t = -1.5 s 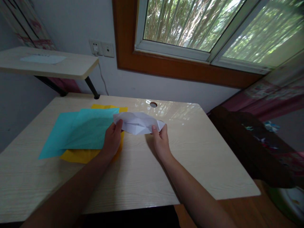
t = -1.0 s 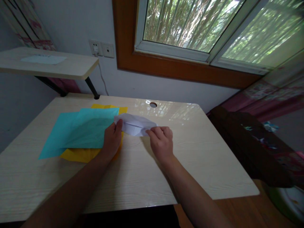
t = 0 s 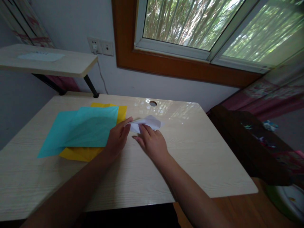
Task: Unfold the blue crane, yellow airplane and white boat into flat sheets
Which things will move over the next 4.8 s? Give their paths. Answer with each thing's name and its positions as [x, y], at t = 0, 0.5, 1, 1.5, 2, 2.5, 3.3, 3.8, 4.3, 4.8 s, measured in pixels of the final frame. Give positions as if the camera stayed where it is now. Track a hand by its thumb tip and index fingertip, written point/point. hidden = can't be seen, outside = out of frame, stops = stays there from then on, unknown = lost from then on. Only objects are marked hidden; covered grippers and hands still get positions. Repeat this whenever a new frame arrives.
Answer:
white paper boat sheet: [143, 124] [145, 130] [143, 124] [145, 124] [142, 126] [140, 127] [136, 117] [135, 116] [142, 120] [139, 114]
left hand: [130, 125]/[133, 120] [135, 133]/[140, 121] [130, 125]/[135, 121] [129, 125]/[131, 119] [137, 132]/[137, 123] [132, 125]/[131, 128] [117, 116]/[118, 115] [116, 117]/[119, 114] [123, 120]/[127, 118] [119, 116]/[121, 115]
right hand: [135, 138]/[138, 127] [140, 135]/[141, 129] [139, 135]/[142, 134] [141, 136]/[141, 136] [145, 136]/[142, 136] [143, 138]/[139, 138] [151, 131]/[148, 132] [149, 130]/[149, 126] [154, 125]/[169, 114] [155, 124]/[164, 117]

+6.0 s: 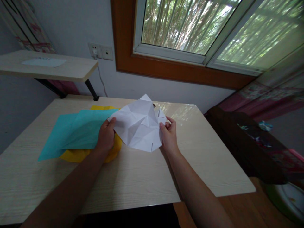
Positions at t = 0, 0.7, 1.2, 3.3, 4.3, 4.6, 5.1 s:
white paper boat sheet: [140, 124] [138, 135] [139, 135] [140, 125] [139, 138] stops
left hand: [117, 118]/[119, 118] [125, 123]/[120, 130] [124, 122]/[122, 129] [116, 118]/[113, 122] [116, 117]/[115, 119] [117, 117]/[116, 120] [112, 116]/[111, 118]
right hand: [161, 124]/[166, 118] [157, 126]/[156, 122] [157, 125]/[159, 120] [172, 120]/[172, 117] [165, 123]/[165, 118] [169, 119]/[167, 123] [172, 118]/[168, 121]

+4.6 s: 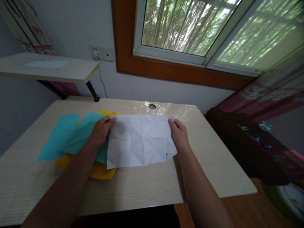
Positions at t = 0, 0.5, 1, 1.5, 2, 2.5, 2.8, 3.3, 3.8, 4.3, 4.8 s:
white paper boat sheet: [141, 140] [141, 141] [144, 138] [142, 138] [131, 126] [130, 124] [129, 125] [128, 125] [128, 127] [128, 124] [126, 124]
left hand: [118, 119]/[117, 121] [113, 117]/[112, 119] [121, 120]/[122, 122] [119, 121]/[118, 123] [109, 115]/[109, 119] [108, 114]/[108, 118] [107, 114]/[107, 120] [107, 114]/[107, 119] [110, 115]/[111, 120] [107, 114]/[108, 119] [105, 114]/[106, 118]
right hand: [170, 120]/[168, 124] [173, 119]/[168, 122] [173, 119]/[169, 122] [171, 120]/[170, 125] [158, 129]/[160, 120] [155, 134]/[158, 120] [155, 136]/[156, 120] [153, 137]/[154, 119] [152, 129]/[151, 122] [149, 138]/[152, 120] [151, 139]/[151, 121]

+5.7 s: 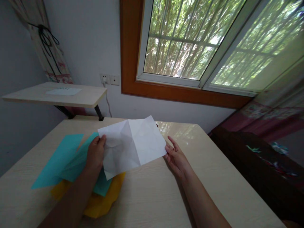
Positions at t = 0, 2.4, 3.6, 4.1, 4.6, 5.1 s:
white paper boat sheet: [133, 144] [102, 165] [111, 162] [117, 163] [119, 167] [113, 167]
creased blue paper sheet: [84, 163] [84, 163] [86, 157] [106, 143] [125, 145] [143, 147]
yellow paper sheet: [97, 203] [97, 203] [110, 203] [111, 205] [125, 212] [120, 212]
left hand: [107, 136]/[107, 138] [71, 168]/[74, 155] [98, 138]/[95, 127] [107, 136]/[105, 129] [115, 141]/[111, 131] [109, 146]/[103, 130]
right hand: [166, 147]/[169, 137] [115, 181]/[113, 163] [130, 192]/[129, 165] [130, 177]/[131, 155] [133, 172]/[133, 155] [125, 180]/[124, 163]

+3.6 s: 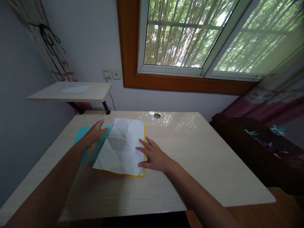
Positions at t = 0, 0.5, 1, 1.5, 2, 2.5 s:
white paper boat sheet: [122, 147] [126, 148] [129, 151] [123, 151] [120, 148] [119, 147]
creased blue paper sheet: [101, 144] [116, 132] [132, 133] [147, 134] hidden hidden
yellow paper sheet: [124, 175] [126, 176] [137, 181] [133, 182] [127, 177] [118, 174]
left hand: [109, 128]/[104, 120] [116, 126]/[114, 121] [123, 130]/[118, 122] [118, 135]/[111, 122] [114, 133]/[108, 120] [114, 135]/[118, 129]
right hand: [140, 168]/[137, 149] [138, 158]/[138, 141] [140, 154]/[139, 141] [134, 160]/[132, 147] [136, 154]/[140, 139] [130, 154]/[135, 141]

